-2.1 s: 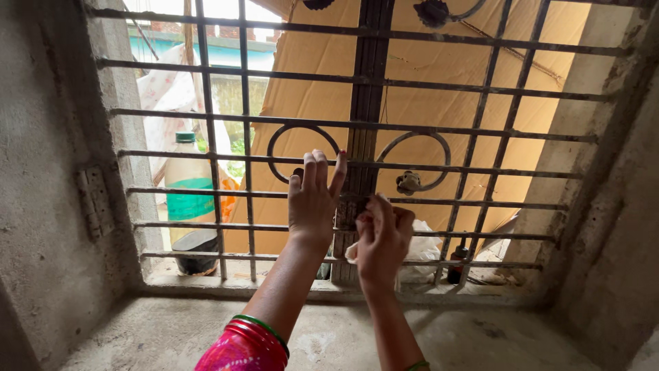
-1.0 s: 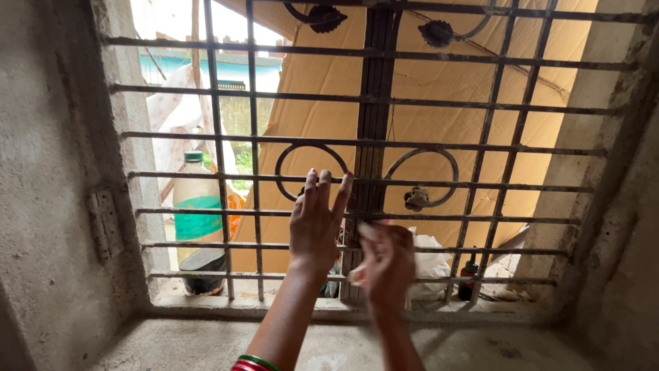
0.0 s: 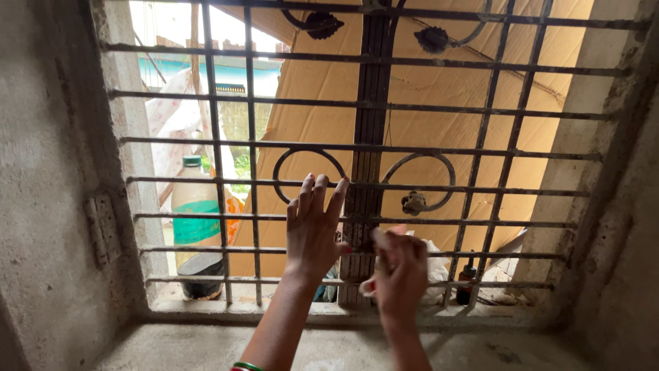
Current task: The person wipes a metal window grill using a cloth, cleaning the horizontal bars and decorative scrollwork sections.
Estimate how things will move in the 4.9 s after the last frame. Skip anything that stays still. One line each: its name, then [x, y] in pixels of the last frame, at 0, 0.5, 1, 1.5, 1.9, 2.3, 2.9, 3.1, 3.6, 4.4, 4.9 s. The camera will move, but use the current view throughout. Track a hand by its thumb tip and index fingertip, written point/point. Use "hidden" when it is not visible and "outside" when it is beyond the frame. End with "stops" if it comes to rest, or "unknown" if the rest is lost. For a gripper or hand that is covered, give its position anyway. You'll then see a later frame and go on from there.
pink and white cloth: [375, 270] [407, 238] [434, 241] [443, 228] [408, 239] [413, 233] [423, 245] [449, 240] [457, 247] [393, 323] [398, 327]
left hand: [341, 251]/[343, 179] [366, 254]/[349, 182] [371, 272]/[365, 207] [377, 271]/[368, 206] [375, 274]/[373, 211] [389, 262]/[402, 207] [393, 266]/[414, 215] [397, 251]/[415, 215] [401, 245]/[416, 220] [398, 240]/[410, 211] [399, 251]/[414, 209]
right hand: [376, 248]/[383, 236] [422, 220]/[425, 206] [446, 232]/[448, 216] [444, 239]/[445, 218] [409, 242]/[403, 230] [406, 243]/[406, 225] [427, 252]/[429, 235] [449, 257]/[453, 240] [468, 263]/[463, 248] [398, 295]/[397, 282] [403, 295]/[403, 275]

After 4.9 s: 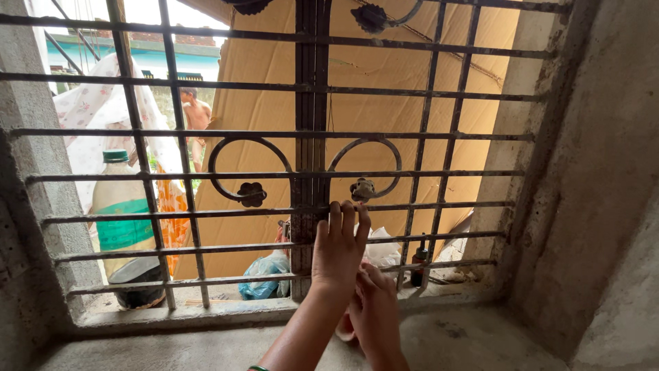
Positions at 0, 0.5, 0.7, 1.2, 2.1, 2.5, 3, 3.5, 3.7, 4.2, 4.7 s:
pink and white cloth: [347, 322] [347, 323] [366, 295] [399, 293] [445, 279] [475, 260] [487, 253] [496, 244] [451, 270] [447, 263] [469, 201]
left hand: [347, 245]/[358, 202] [347, 245]/[358, 205] [345, 254]/[358, 206] [351, 254]/[368, 205] [412, 244]/[425, 198] [426, 242]/[456, 200] [425, 244]/[456, 201] [429, 244]/[459, 199] [433, 247]/[461, 200] [437, 247]/[463, 198] [433, 253]/[453, 206]
right hand: [352, 289]/[350, 269] [350, 293]/[347, 279] [376, 291]/[369, 274] [403, 279]/[396, 273] [458, 268]/[466, 243] [482, 252]/[490, 232] [500, 247]/[502, 223] [504, 250]/[496, 227] [467, 256]/[466, 232] [461, 253]/[459, 228] [470, 216]/[468, 187]

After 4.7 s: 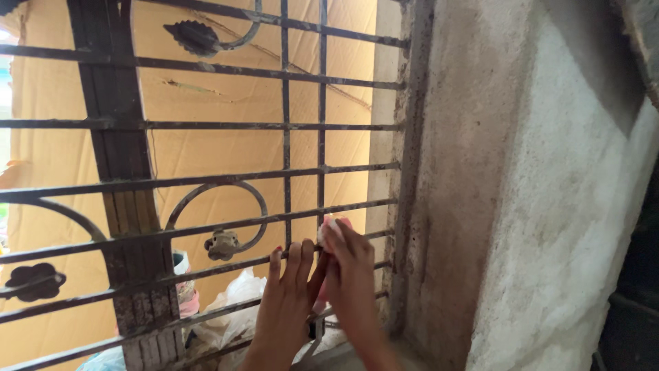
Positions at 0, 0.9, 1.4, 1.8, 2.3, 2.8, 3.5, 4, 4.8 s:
pink and white cloth: [328, 245] [327, 253] [334, 248] [353, 276] [355, 275] [350, 277] [343, 287] [337, 281] [371, 261]
left hand: [304, 309]/[317, 251] [299, 307]/[313, 248] [299, 301]/[314, 245] [299, 300]/[316, 244] [299, 302]/[314, 246] [304, 309]/[315, 249] [306, 306]/[309, 244] [312, 298]/[310, 249] [309, 297]/[309, 248]
right hand: [332, 261]/[325, 230] [335, 267]/[325, 244] [344, 263]/[331, 238] [361, 247]/[355, 230] [363, 252]/[347, 235] [357, 252]/[347, 243] [355, 255]/[358, 244] [346, 249]/[339, 237] [374, 249]/[363, 237]

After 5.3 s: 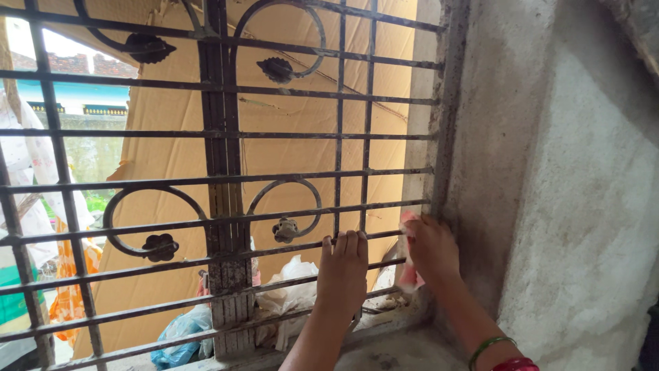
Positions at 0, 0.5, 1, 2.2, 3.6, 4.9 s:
pink and white cloth: [410, 258] [393, 262] [381, 277] [392, 288] [409, 257] [372, 246]
left hand: [356, 270]/[357, 232] [356, 269]/[364, 233] [355, 274]/[363, 235] [355, 278]/[361, 235] [353, 273]/[361, 230] [368, 290]/[360, 224]
right hand: [412, 235]/[403, 226] [397, 238]/[393, 226] [384, 283]/[386, 269] [400, 283]/[395, 261] [411, 244]/[401, 229] [375, 232]/[378, 213]

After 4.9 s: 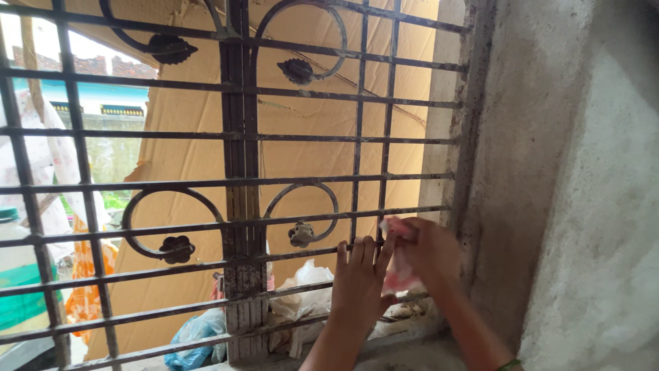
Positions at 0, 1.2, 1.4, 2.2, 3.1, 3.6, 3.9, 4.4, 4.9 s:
pink and white cloth: [398, 256] [33, 269] outside outside outside outside outside outside outside
left hand: [395, 302]/[387, 233] [51, 284]/[27, 253] [32, 283]/outside [30, 290]/outside outside outside outside/[5, 261] outside/[8, 251] outside/[1, 238]
right hand: [401, 241]/[404, 221] [91, 265]/[87, 231] [48, 274]/[37, 223] [38, 295]/[34, 235] [26, 307]/[49, 253] [24, 304]/[53, 251] [20, 304]/[47, 245] stops

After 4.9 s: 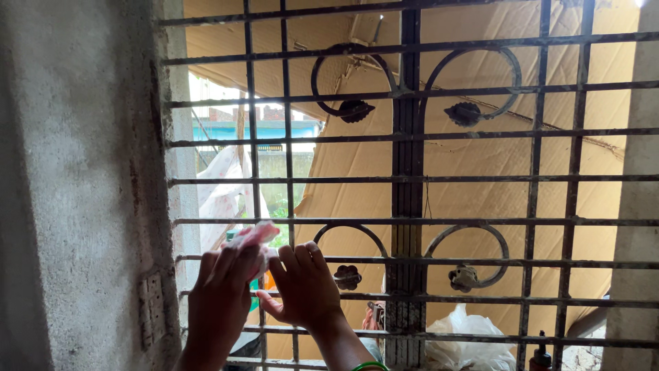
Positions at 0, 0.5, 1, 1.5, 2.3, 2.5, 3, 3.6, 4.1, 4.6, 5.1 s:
pink and white cloth: [253, 241] [269, 227] [243, 212] [270, 208] [269, 223] [274, 224] [308, 213] [292, 212] [255, 222] [288, 247] [289, 284]
left hand: [250, 271]/[257, 246] [261, 249]/[269, 220] [235, 241]/[256, 208] [276, 231]/[285, 207] [272, 264]/[277, 230] [267, 259]/[279, 227] [308, 249]/[316, 215] [305, 236]/[297, 205] [264, 235]/[259, 215] [296, 276]/[305, 249] [289, 276]/[264, 259]
right hand: [260, 294]/[275, 256] [263, 295]/[273, 256] [261, 293]/[277, 257] [265, 291]/[280, 255] [265, 300]/[279, 273] [285, 303]/[280, 261] [314, 261]/[326, 218] [306, 263]/[323, 218] [305, 259]/[324, 210] [309, 260]/[319, 209] [299, 260]/[322, 210]

